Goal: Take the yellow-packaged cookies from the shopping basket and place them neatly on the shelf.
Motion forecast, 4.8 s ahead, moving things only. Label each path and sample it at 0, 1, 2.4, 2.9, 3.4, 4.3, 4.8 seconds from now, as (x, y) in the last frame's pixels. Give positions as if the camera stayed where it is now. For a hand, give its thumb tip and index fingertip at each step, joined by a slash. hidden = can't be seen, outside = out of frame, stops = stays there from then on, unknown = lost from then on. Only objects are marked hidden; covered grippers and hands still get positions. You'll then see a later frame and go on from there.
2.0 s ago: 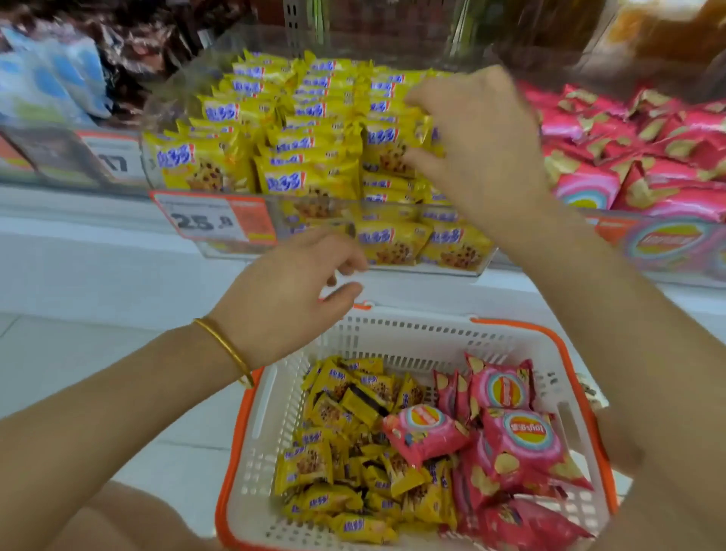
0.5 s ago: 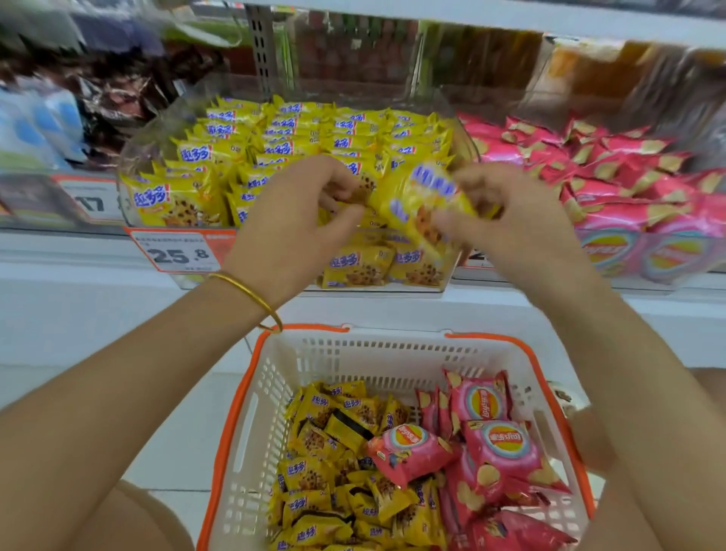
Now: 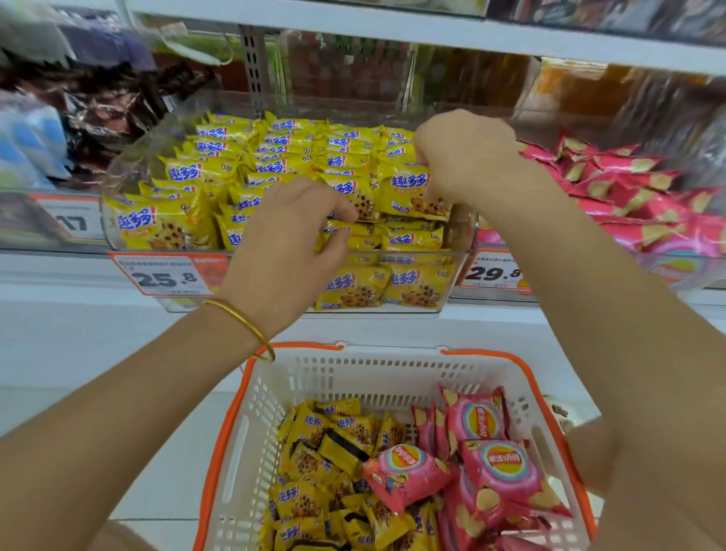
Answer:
yellow cookie packet: (413, 191) (418, 208) stops
yellow cookie packet: hidden hidden (368, 300) (365, 229) (359, 196) (355, 215) (355, 215)
left hand: (341, 226)/(351, 215) (310, 385)/(314, 380) (349, 273)/(349, 274) (350, 227)/(350, 206) (319, 216)/(314, 191) (288, 424)/(297, 403) (292, 407)/(298, 384)
right hand: (440, 170)/(435, 163) (349, 430)/(342, 420) (377, 297)/(369, 280) (366, 249)/(386, 179) (362, 206)/(371, 166) (334, 427)/(329, 419) (315, 486)/(320, 489)

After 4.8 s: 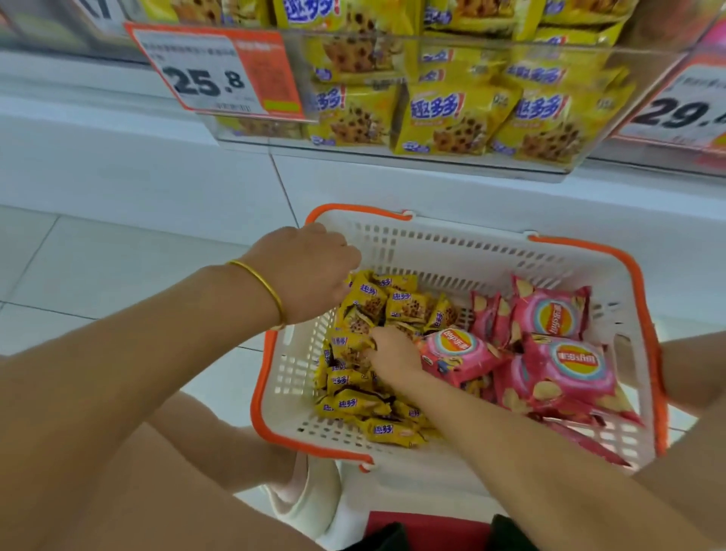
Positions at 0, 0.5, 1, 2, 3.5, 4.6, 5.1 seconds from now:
yellow cookie packet: hidden (450, 252) outside outside outside stops
yellow cookie packet: hidden hidden hidden hidden hidden (419, 303) (453, 248)
left hand: (356, 269)/(362, 247) (457, 247)/(456, 213) outside outside (378, 273)/(369, 264) (436, 296)/(423, 270) (462, 205)/(455, 200)
right hand: (367, 346)/(371, 349) (471, 262)/(461, 219) outside outside (411, 375)/(399, 376) (445, 302)/(446, 279) (469, 242)/(458, 230)

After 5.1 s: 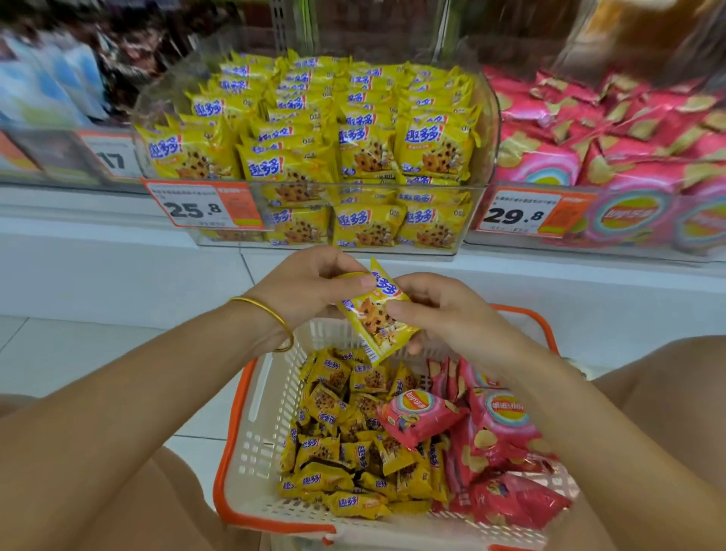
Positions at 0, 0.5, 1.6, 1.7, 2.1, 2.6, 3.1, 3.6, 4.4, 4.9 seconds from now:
yellow cookie packet: (378, 312) (385, 140) (370, 154) stops
yellow cookie packet: hidden hidden hidden hidden (375, 439) (360, 340) (405, 279) (452, 145) (437, 157) (431, 165)
left hand: (375, 281)/(372, 277) (331, 148)/(320, 122) (319, 360)/(319, 353) (316, 357)/(319, 348) (342, 342)/(348, 330) (359, 316)/(354, 332) (392, 264)/(395, 218) (405, 187)/(400, 170) (387, 181)/(381, 161) (386, 201)/(379, 172)
right hand: (383, 306)/(375, 298) (389, 116)/(393, 90) (376, 442)/(364, 422) (391, 462)/(380, 440) (388, 424)/(387, 427) (396, 351)/(383, 339) (402, 280)/(400, 267) (447, 103)/(491, 106) (432, 155)/(416, 112) (428, 158)/(407, 120)

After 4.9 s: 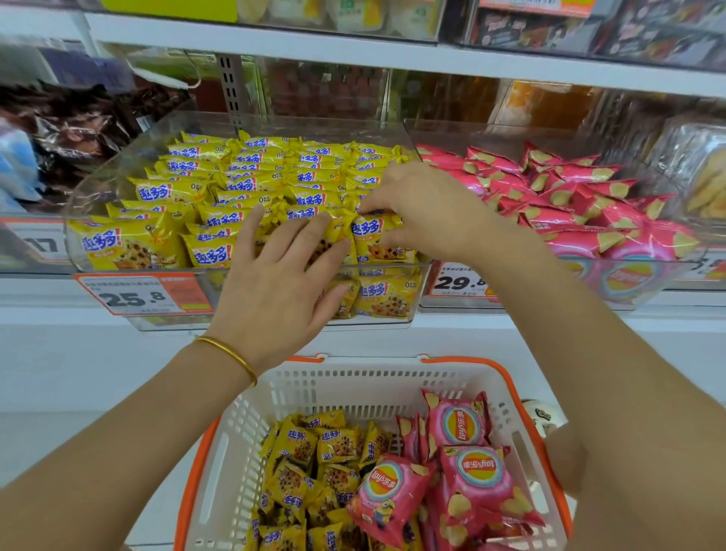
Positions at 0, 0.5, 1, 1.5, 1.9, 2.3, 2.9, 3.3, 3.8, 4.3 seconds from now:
yellow cookie packet: hidden hidden hidden (342, 439) (358, 266) (327, 235) (321, 254) stops
yellow cookie packet: hidden hidden hidden hidden hidden hidden hidden hidden (293, 538) (359, 382)
left hand: (338, 280)/(330, 249) (289, 432)/(286, 424) (270, 454)/(257, 459) (347, 431)/(339, 402) (335, 268)/(321, 243) (266, 255)/(267, 214) (282, 361)/(292, 335) (258, 463)/(267, 447) (272, 463)/(278, 440) (365, 380)/(343, 379)
right hand: (376, 236)/(355, 200) (338, 466)/(325, 460) (346, 530)/(336, 527) (348, 420)/(348, 418) (358, 294)/(377, 259) (338, 253)/(338, 210) (364, 337)/(343, 317) outside (315, 516)/(309, 524) (365, 394)/(363, 377)

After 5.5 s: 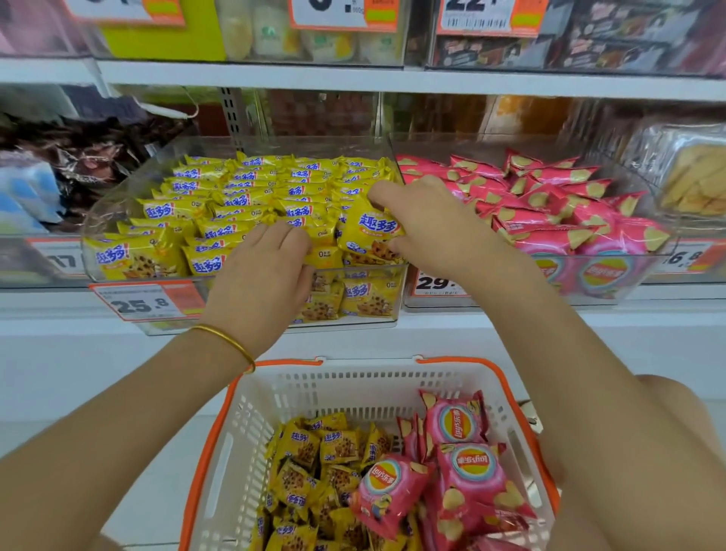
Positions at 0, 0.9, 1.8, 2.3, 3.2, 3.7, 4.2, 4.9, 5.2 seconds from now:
yellow cookie packet: (372, 233) (368, 230) (375, 258) stops
yellow cookie packet: hidden hidden hidden hidden (313, 404) (266, 331) (188, 185) (210, 143) (206, 144)
left hand: (299, 270)/(296, 257) (332, 237)/(317, 223) (311, 340)/(326, 323) (300, 422)/(307, 405) (305, 418)/(305, 391) (251, 322)/(231, 299) (175, 170)/(197, 205) (157, 186)/(150, 182) (160, 184)/(153, 180)
right hand: (398, 227)/(375, 201) (358, 234)/(372, 206) (392, 305)/(379, 300) (331, 535)/(316, 531) (326, 390)/(330, 403) (271, 312)/(282, 309) (189, 184)/(198, 191) (209, 137)/(232, 122) (205, 139)/(230, 120)

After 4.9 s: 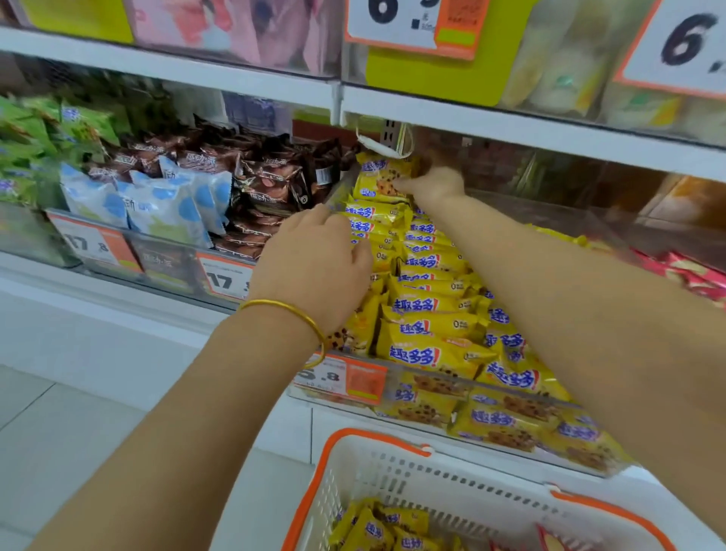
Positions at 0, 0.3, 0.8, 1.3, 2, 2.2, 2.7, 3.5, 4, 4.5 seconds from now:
yellow cookie packet: outside outside outside outside outside (406, 550) (489, 531) (387, 180) (379, 181) (379, 181)
left hand: (360, 233)/(341, 221) (365, 232)/(347, 221) (452, 370)/(446, 351) outside (426, 548)/(414, 534) (419, 549)/(415, 530) (502, 515)/(480, 495) (368, 244)/(347, 226) (369, 241)/(353, 233) outside
right hand: (391, 175)/(414, 162) (385, 176)/(411, 159) (488, 299)/(481, 263) outside outside/(408, 537) outside outside/(486, 517) (388, 175)/(418, 178) (400, 189)/(427, 182) outside

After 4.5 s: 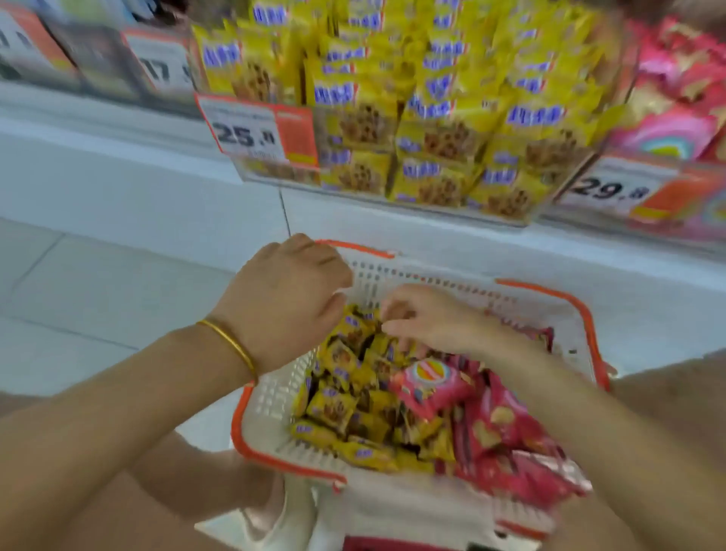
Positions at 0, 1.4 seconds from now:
left hand: (340, 299)/(333, 301) (361, 279)/(345, 276)
right hand: (383, 325)/(383, 324) (384, 276)/(397, 266)

